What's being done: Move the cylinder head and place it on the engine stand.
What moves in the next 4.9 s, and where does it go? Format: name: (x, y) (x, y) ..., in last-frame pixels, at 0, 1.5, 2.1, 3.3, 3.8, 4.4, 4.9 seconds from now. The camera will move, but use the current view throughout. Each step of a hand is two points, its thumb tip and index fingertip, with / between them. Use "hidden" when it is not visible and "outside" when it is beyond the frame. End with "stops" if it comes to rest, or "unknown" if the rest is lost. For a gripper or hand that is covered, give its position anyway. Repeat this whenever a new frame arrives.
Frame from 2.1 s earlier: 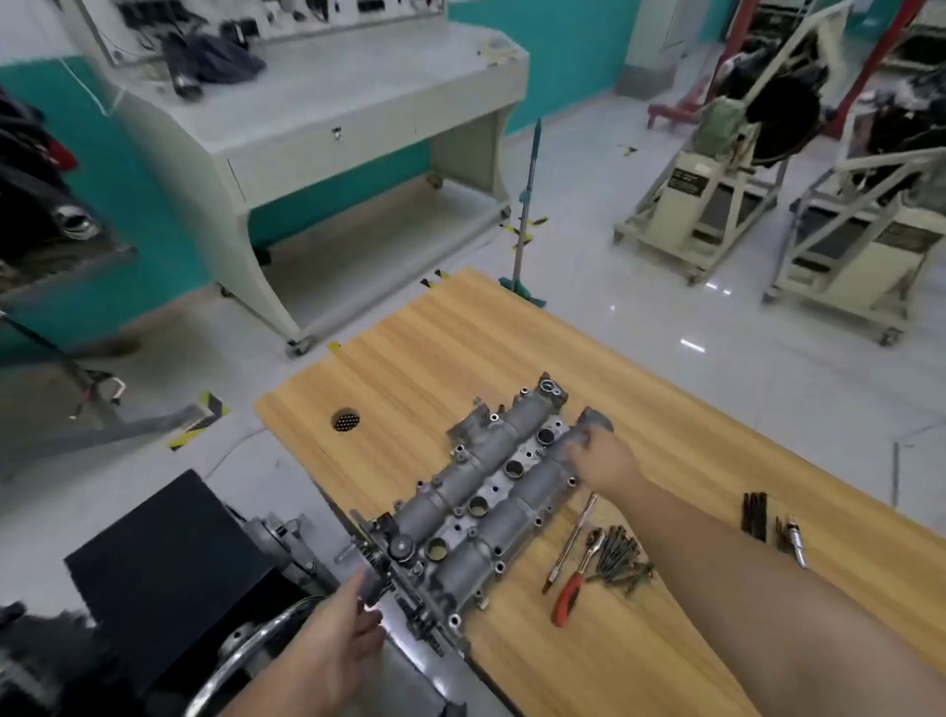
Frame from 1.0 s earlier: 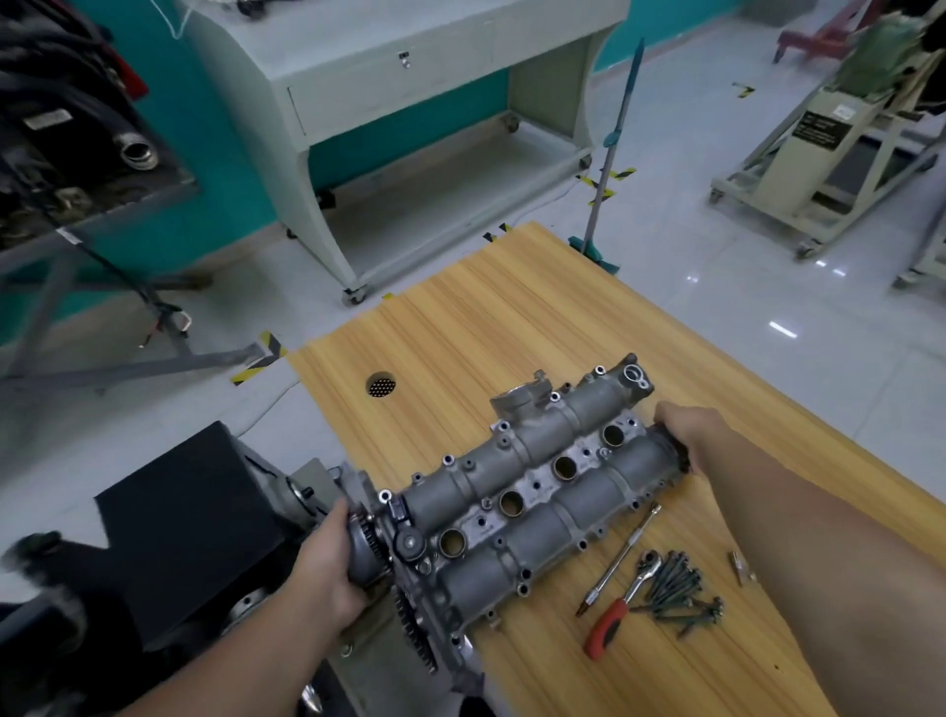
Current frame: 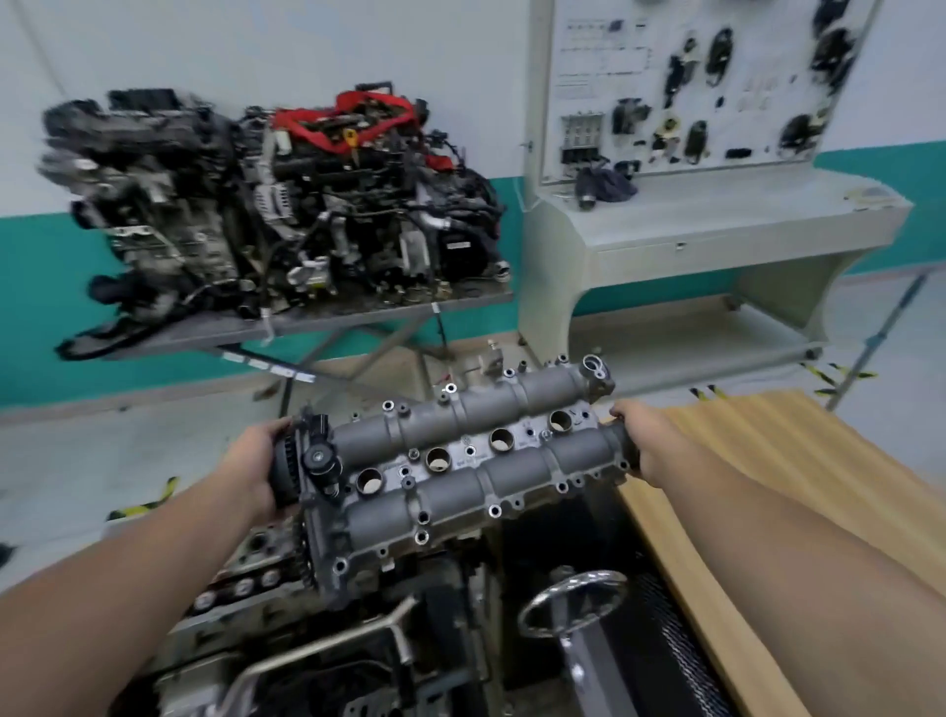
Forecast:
gray metal cylinder head: (451, 458) (287, 554) (289, 545) (271, 548) (282, 536) (281, 543) (279, 546)
left hand: (311, 422)/(328, 436) (64, 518)/(91, 541) (63, 566)/(87, 606) (28, 571)/(0, 557) (146, 635)/(164, 556) stops
right hand: (615, 411)/(616, 421) (369, 493)/(381, 518) (351, 508)/(361, 519) (343, 476)/(382, 486) (274, 609)/(278, 524) (278, 602)/(287, 529) (277, 604)/(288, 529)

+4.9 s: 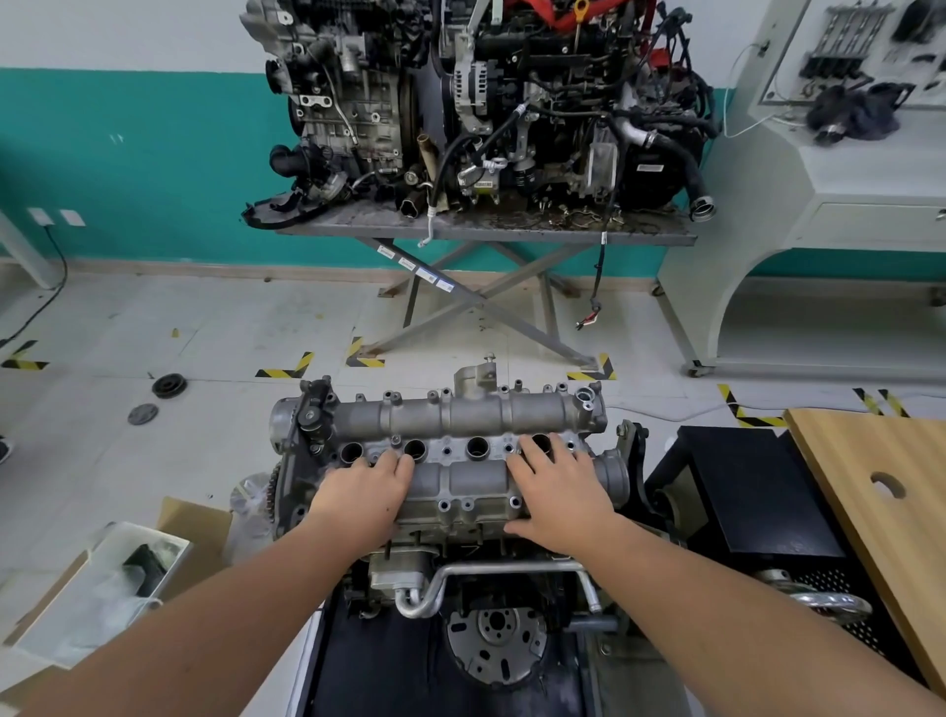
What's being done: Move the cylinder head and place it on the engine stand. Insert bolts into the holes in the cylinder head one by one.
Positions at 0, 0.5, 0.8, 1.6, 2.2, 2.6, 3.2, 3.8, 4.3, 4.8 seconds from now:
gray metal cylinder head: (446, 452) (445, 454) (459, 428) stops
left hand: (393, 519)/(398, 455) (392, 518)/(397, 454) (417, 525)/(406, 459) outside outside outside outside outside outside outside
right hand: (505, 527)/(513, 455) (506, 529)/(512, 457) (512, 536)/(514, 444) outside outside outside outside outside outside outside

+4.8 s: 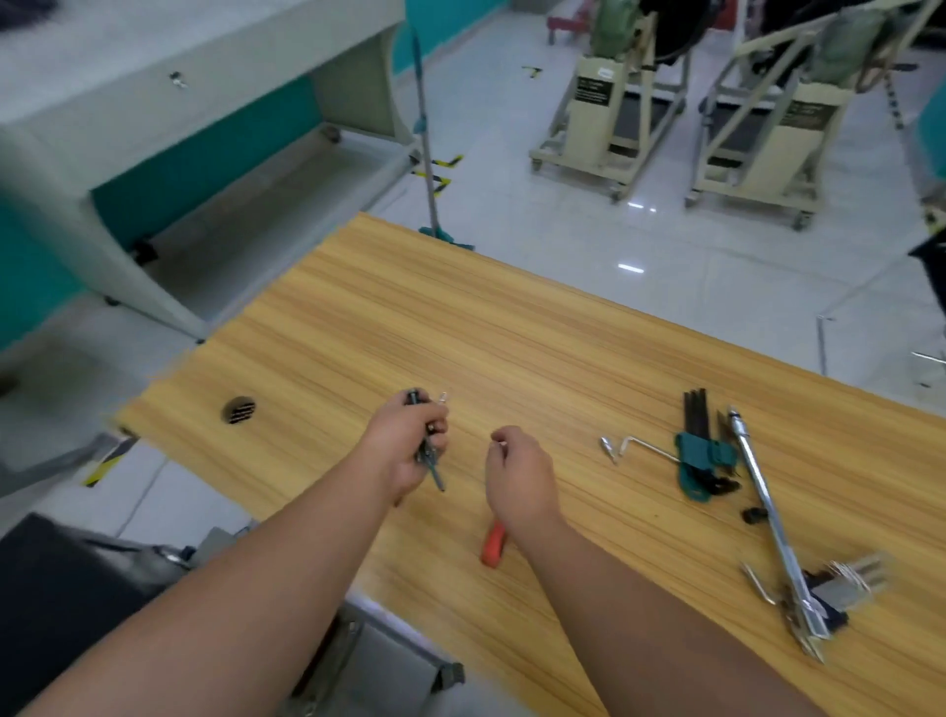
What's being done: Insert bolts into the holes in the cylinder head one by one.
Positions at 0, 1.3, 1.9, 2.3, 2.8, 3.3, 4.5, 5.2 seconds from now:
bunch of long bolts: (424, 439) (422, 533) (410, 532) (261, 526) outside hidden hidden hidden
silver socket extension bar: (440, 404) (541, 496) (512, 522) (505, 514) hidden hidden hidden hidden
left hand: (442, 416)/(427, 403) (434, 513)/(428, 493) (420, 512)/(410, 492) (278, 501)/(256, 481) unknown
right hand: (498, 439)/(493, 429) (529, 543)/(520, 539) (518, 528)/(517, 538) (321, 459)/(296, 500) unknown

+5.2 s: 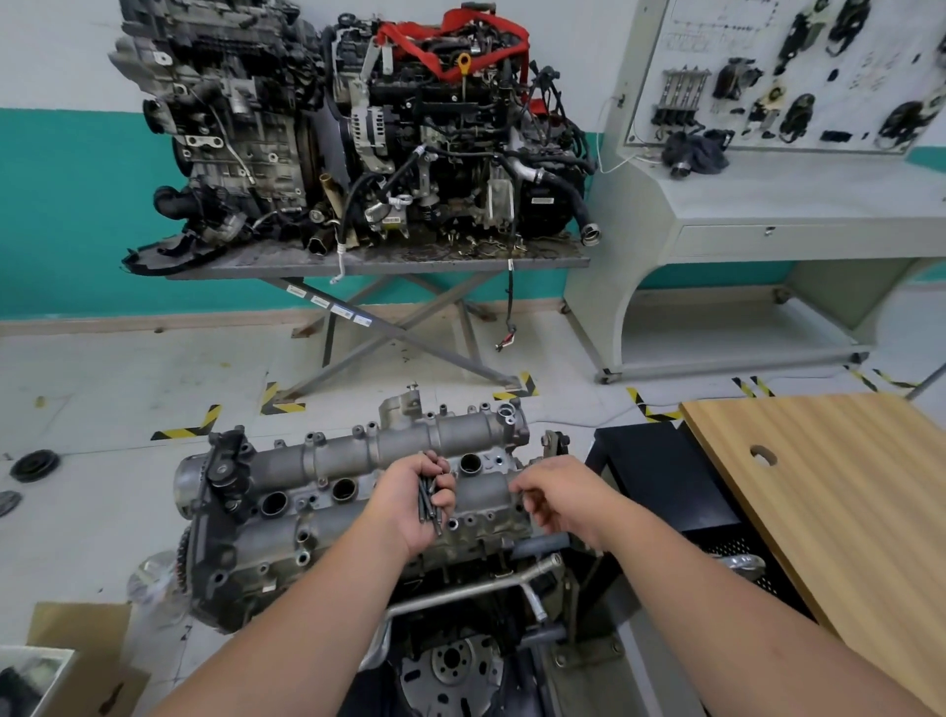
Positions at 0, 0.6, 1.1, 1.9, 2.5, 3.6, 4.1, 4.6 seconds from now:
bunch of long bolts: (429, 498) (410, 513) (411, 514) (380, 581) (417, 530) (344, 516) (357, 522) (368, 510)
long bolt: (516, 489) (522, 503) (516, 509) hidden hidden hidden hidden hidden
long bolt: hidden hidden hidden (386, 538) (513, 512) (483, 457) (438, 467) (438, 464)
left hand: (442, 482)/(434, 463) (426, 493)/(416, 471) (426, 496)/(417, 474) (382, 551)/(381, 534) (418, 507)/(408, 498) (341, 494)/(328, 487) (357, 498)/(346, 485) (372, 487)/(361, 471)
right hand: (518, 490)/(515, 499) (525, 494)/(528, 508) (515, 506)/(516, 513) (394, 539)/(383, 548) (517, 521)/(519, 514) (490, 451)/(486, 463) (445, 454)/(442, 463) (436, 469)/(440, 477)

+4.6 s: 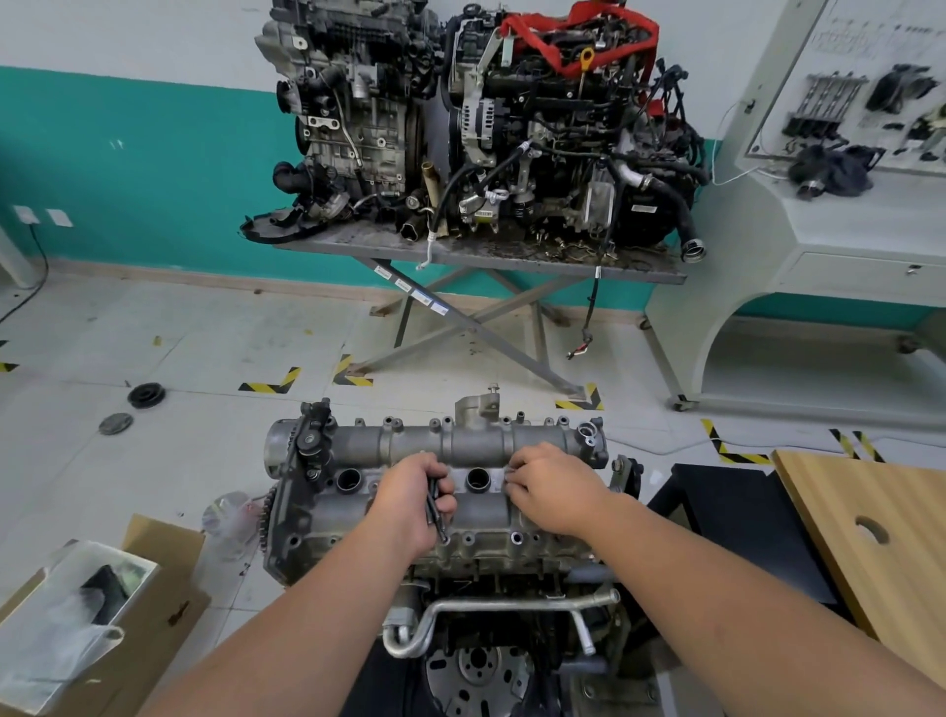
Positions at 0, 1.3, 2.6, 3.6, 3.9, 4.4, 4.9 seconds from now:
bunch of long bolts: (436, 506) (479, 499) (395, 488) (484, 474) (455, 467) (473, 514) (468, 524)
long bolt: hidden (490, 476) (449, 479) hidden hidden hidden hidden
long bolt: hidden hidden hidden (502, 486) (536, 477) (607, 474) (590, 492)
left hand: (443, 483)/(435, 465) (498, 473)/(494, 462) (404, 464)/(395, 449) (490, 447)/(481, 433) (464, 444)/(453, 433) (497, 450)/(501, 464) (494, 452)/(498, 468)
right hand: (507, 477)/(508, 484) (497, 482)/(490, 477) (451, 479)/(450, 489) (501, 500)/(502, 485) (530, 489)/(521, 444) (599, 470)/(605, 439) (590, 497)/(582, 471)

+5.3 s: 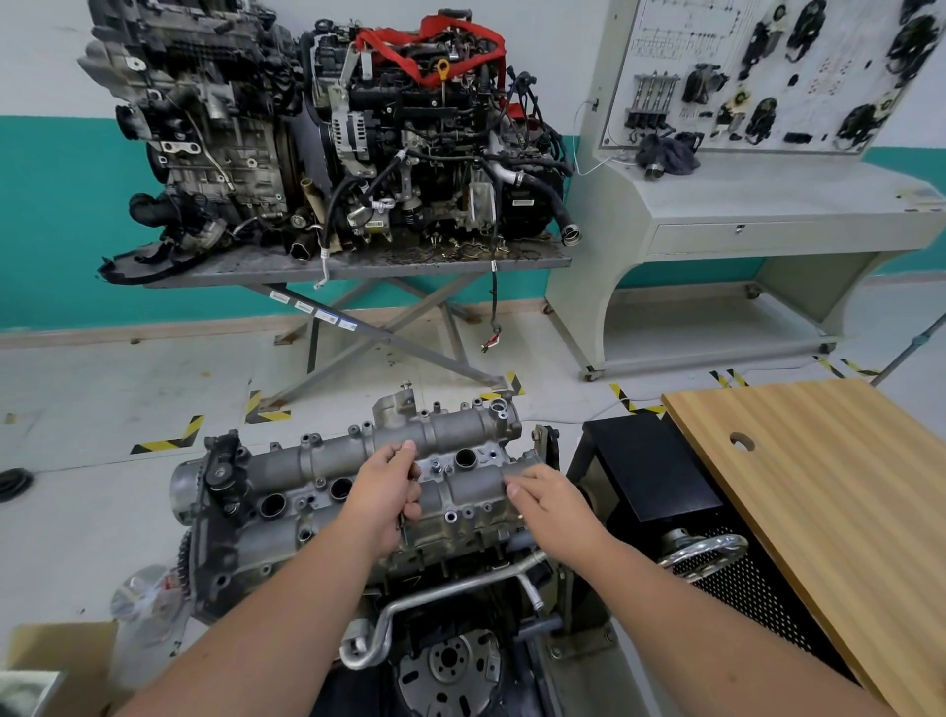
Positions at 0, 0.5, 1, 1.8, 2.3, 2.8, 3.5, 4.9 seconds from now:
bunch of long bolts: (402, 520) (402, 514) (436, 489) hidden hidden hidden hidden hidden
left hand: (410, 445)/(415, 460) (408, 441)/(414, 460) (442, 424)/(466, 453) (432, 522)/(415, 492) (423, 524)/(407, 503) stops
right hand: (509, 488)/(498, 492) (505, 486)/(527, 492) (452, 449)/(444, 454) (510, 493)/(511, 504) (505, 490)/(512, 503) (515, 488)/(518, 504) (488, 478)/(538, 487) (501, 498)/(525, 494)

